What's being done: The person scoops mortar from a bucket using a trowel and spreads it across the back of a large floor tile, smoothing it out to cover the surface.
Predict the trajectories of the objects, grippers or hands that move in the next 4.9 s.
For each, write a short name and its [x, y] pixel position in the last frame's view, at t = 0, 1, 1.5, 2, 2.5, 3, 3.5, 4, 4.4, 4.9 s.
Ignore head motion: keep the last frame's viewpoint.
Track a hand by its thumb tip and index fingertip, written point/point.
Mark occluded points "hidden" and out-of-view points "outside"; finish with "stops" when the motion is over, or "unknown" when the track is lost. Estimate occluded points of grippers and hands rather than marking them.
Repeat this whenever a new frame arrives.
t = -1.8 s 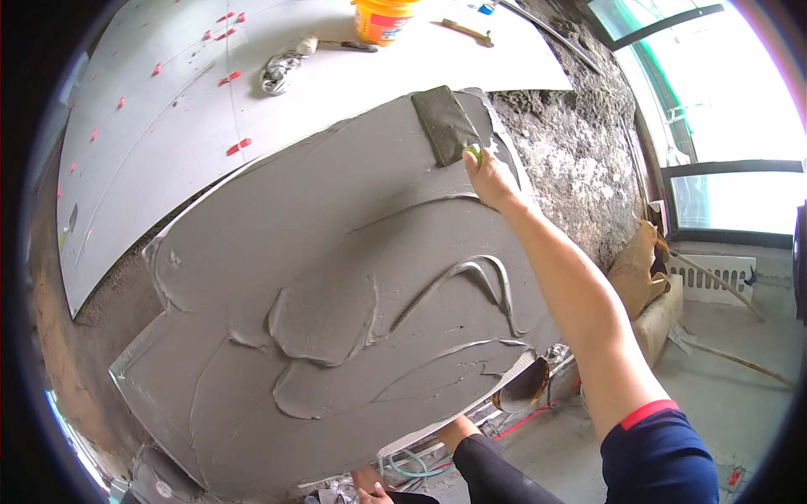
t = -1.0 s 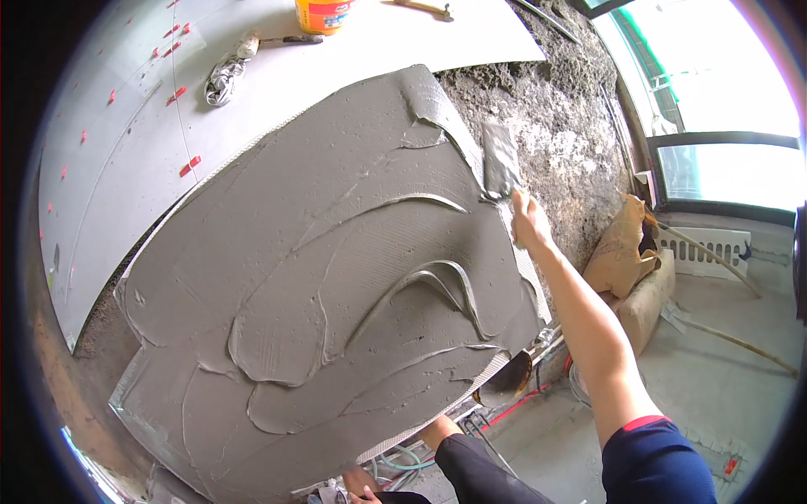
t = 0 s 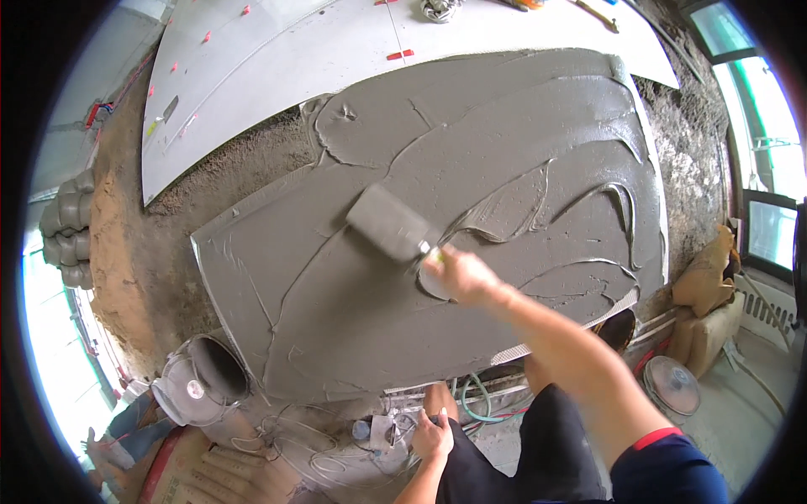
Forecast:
metal trowel with green handle: [395, 228] [637, 228] [660, 268] [652, 273] [523, 265] [629, 195] [672, 259] [644, 172] [500, 246] [526, 291]
right hand: [432, 266]/[448, 263] [634, 254]/[631, 265] [659, 292]/[648, 300] [655, 302]/[642, 309] [536, 307]/[531, 308] [629, 225]/[630, 236] [672, 277]/[666, 286] [660, 197]/[649, 212] [528, 283]/[532, 282] [538, 340]/[550, 336]

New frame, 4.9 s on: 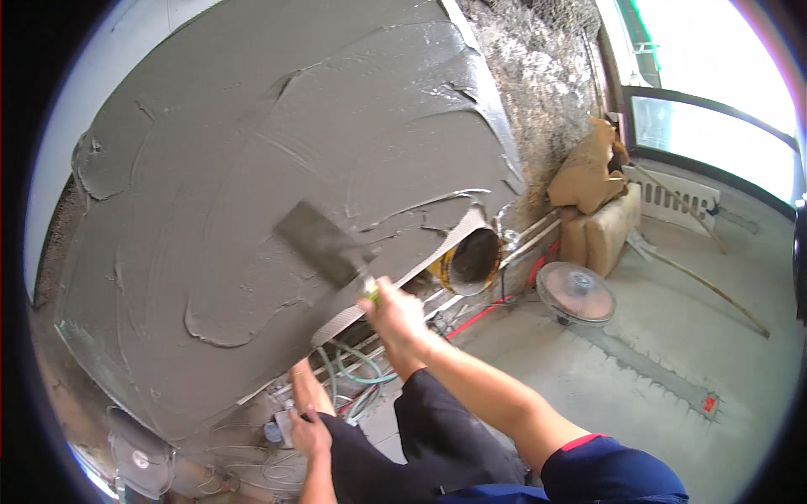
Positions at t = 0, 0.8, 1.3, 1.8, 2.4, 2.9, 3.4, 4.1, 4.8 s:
metal trowel with green handle: [330, 248] [445, 200] [302, 296] [422, 166] [349, 293] [421, 188] [279, 293] [185, 321] [483, 178]
left hand: [309, 407]/[290, 412] [317, 402]/[294, 408] [317, 402]/[296, 408] [324, 403]/[301, 409] [330, 407]/[310, 413] [328, 408]/[309, 415] [318, 409]/[300, 414] [308, 414]/[295, 419] [303, 396]/[284, 399]
right hand: [362, 302]/[380, 291] [480, 248]/[478, 238] [362, 335]/[364, 320] [463, 219]/[458, 205] [409, 284]/[404, 271] [478, 198]/[472, 185] [323, 336]/[329, 320] [231, 365]/[230, 346] [483, 215]/[487, 219]

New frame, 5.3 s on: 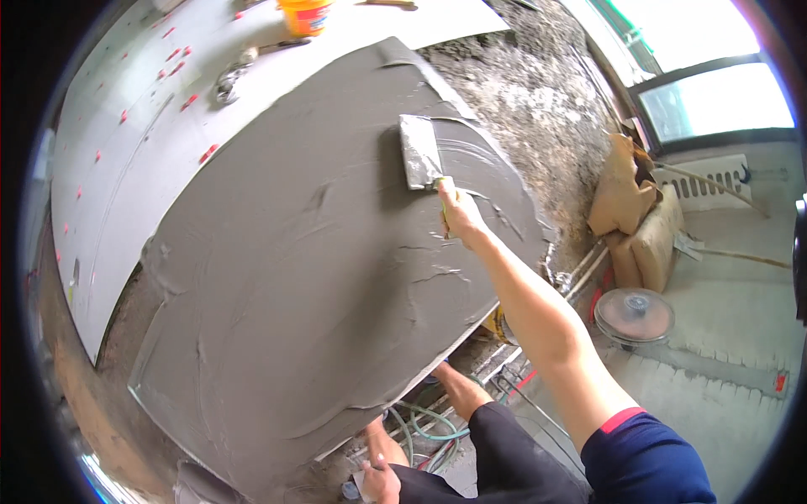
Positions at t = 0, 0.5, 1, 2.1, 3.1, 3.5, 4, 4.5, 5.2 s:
metal trowel with green handle: [422, 159] [205, 353] [230, 462] [532, 280] [537, 344] stops
left hand: [378, 455]/[369, 466] [382, 463]/[371, 467] [390, 462]/[382, 462] [384, 456]/[364, 461] [426, 455]/[408, 456] [546, 394]/[532, 394] [459, 450]/[444, 439] [432, 502]/[413, 473] [398, 470]/[416, 445]
right hand: [442, 183]/[440, 203] [242, 376]/[257, 363] [263, 476]/[267, 461] [530, 313]/[529, 317] [503, 373]/[500, 369] [462, 397]/[463, 392] [423, 409]/[426, 400] [406, 433]/[409, 420] [427, 435]/[428, 422]

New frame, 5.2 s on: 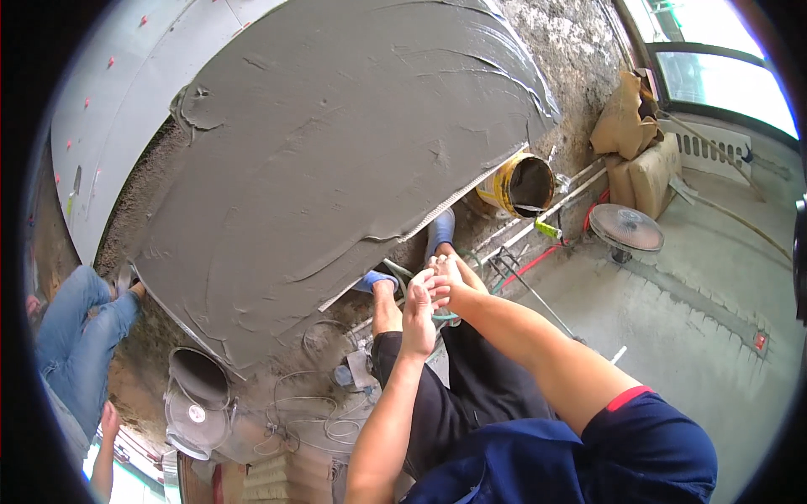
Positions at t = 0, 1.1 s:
left hand: [418, 285]/[433, 270] [343, 301]/[347, 291]
right hand: [434, 288]/[436, 276] [483, 182]/[465, 188]

